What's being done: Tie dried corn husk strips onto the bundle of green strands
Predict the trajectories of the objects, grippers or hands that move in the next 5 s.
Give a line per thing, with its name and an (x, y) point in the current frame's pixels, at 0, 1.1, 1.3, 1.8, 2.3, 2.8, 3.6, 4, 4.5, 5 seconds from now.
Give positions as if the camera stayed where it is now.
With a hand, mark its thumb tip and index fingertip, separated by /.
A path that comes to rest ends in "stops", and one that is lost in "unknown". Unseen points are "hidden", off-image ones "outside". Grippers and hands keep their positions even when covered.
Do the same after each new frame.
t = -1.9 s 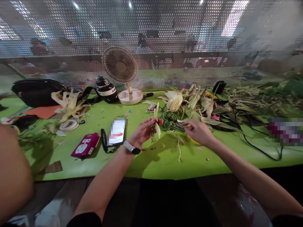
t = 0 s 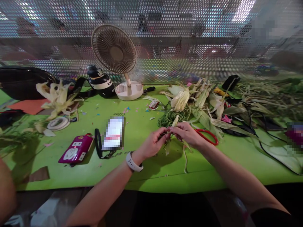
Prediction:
small bunch of corn husk strips: (170, 131) (170, 130) (170, 130) (171, 130) (166, 128) (171, 135) (168, 132) (176, 143) (163, 126) (180, 147)
left hand: (172, 136)/(175, 132) (169, 134)/(170, 134) (169, 133)/(169, 134) (171, 135)/(170, 136) (166, 130)/(165, 131) (170, 136)/(168, 137) (170, 133)/(167, 136) (175, 144)/(174, 147) (163, 127)/(161, 132) (176, 149)/(177, 152)
right hand: (168, 128)/(175, 137) (169, 127)/(176, 136) (169, 128)/(176, 136) (169, 128)/(173, 136) (173, 132)/(178, 136) (173, 128)/(174, 131) (171, 132)/(171, 134) (177, 131)/(177, 132) (166, 134)/(167, 137) (172, 135)/(175, 138)

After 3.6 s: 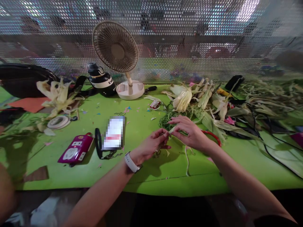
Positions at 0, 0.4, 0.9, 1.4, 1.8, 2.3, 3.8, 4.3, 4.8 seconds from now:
small bunch of corn husk strips: (169, 133) (177, 144) (164, 126) (182, 149) (164, 127) (166, 128) (163, 128) (165, 125) (165, 126)
left hand: (172, 134)/(168, 137) (177, 146)/(176, 149) (165, 128)/(163, 133) (178, 151)/(178, 154) (164, 127)/(163, 131) (166, 131)/(167, 132) (162, 127)/(163, 129) stops
right hand: (173, 134)/(173, 136) (179, 132)/(179, 134) (168, 135)/(168, 138) (174, 136)/(176, 139) (167, 136)/(168, 139) (172, 134)/(168, 138) (170, 133)/(169, 138) (164, 132)/(167, 132) (167, 128)/(170, 129)

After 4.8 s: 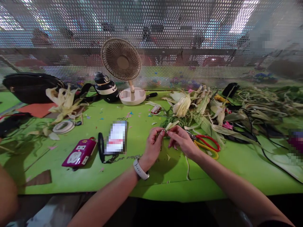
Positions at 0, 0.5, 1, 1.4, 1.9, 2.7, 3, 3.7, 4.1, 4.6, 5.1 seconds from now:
small bunch of corn husk strips: (166, 130) (168, 129) (169, 131) (169, 130) (170, 132) (170, 135) (170, 134) (166, 132) (165, 133) (166, 136) (170, 136)
left hand: (164, 132)/(165, 131) (164, 133)/(166, 132) (166, 134)/(168, 132) (166, 134)/(168, 131) (170, 137)/(170, 132) (172, 139)/(172, 137) (172, 139)/(172, 136) (168, 134)/(165, 135) (167, 134)/(164, 134) (169, 135)/(164, 135) (172, 139)/(171, 134)
right hand: (168, 132)/(170, 133) (166, 136)/(167, 139) (165, 134)/(168, 138) (167, 134)/(169, 140) (170, 134)/(170, 139) (171, 136)/(171, 139) (172, 135)/(171, 138) (169, 135)/(166, 137) (168, 139)/(167, 141) (169, 137)/(170, 138) (172, 133)/(173, 136)

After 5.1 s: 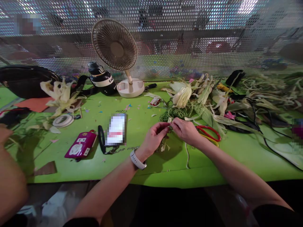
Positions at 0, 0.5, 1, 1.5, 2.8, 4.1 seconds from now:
small bunch of corn husk strips: (169, 127) (170, 128) (167, 124) (167, 123) (170, 142) (166, 126)
left hand: (171, 130)/(171, 126) (174, 131)/(172, 132) (168, 126)/(167, 126) (168, 125)/(166, 125) (175, 137)/(173, 134) (167, 125)/(166, 124)
right hand: (171, 124)/(172, 127) (171, 123)/(176, 129) (177, 115)/(176, 119) (173, 121)/(173, 123) (173, 129)/(171, 130) (186, 116)/(183, 109)

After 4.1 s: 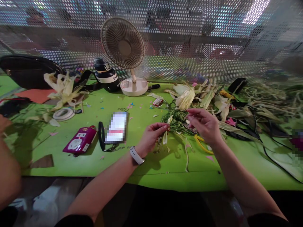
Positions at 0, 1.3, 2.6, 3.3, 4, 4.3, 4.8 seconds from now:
right hand: (189, 119)/(186, 112) (171, 127)/(176, 124) (173, 128)/(169, 125) (173, 129)/(172, 128) (172, 128)/(172, 127) stops

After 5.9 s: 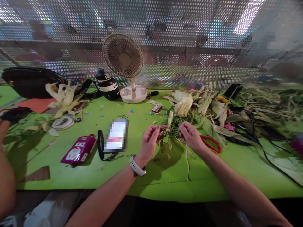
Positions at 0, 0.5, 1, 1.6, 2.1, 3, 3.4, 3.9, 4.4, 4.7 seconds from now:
small bunch of corn husk strips: (169, 129) (175, 129) (176, 138) (171, 140) (171, 137) (171, 139) (173, 141) (171, 141) stops
left hand: (160, 129)/(162, 130) (168, 135)/(168, 137) (175, 145)/(177, 146) (171, 139)/(171, 142) (172, 141)/(170, 136) (173, 145)/(173, 144) (173, 146)/(173, 144) (173, 144)/(170, 143) (170, 141)/(165, 137) (170, 142)/(165, 137)
right hand: (178, 126)/(181, 132) (181, 122)/(182, 125) (175, 129)/(180, 134) (174, 129)/(179, 135) (176, 128)/(179, 136) (172, 137)/(169, 138) (177, 142)/(171, 142) (175, 138)/(173, 141) (175, 144)/(172, 147) (175, 148)/(173, 150)

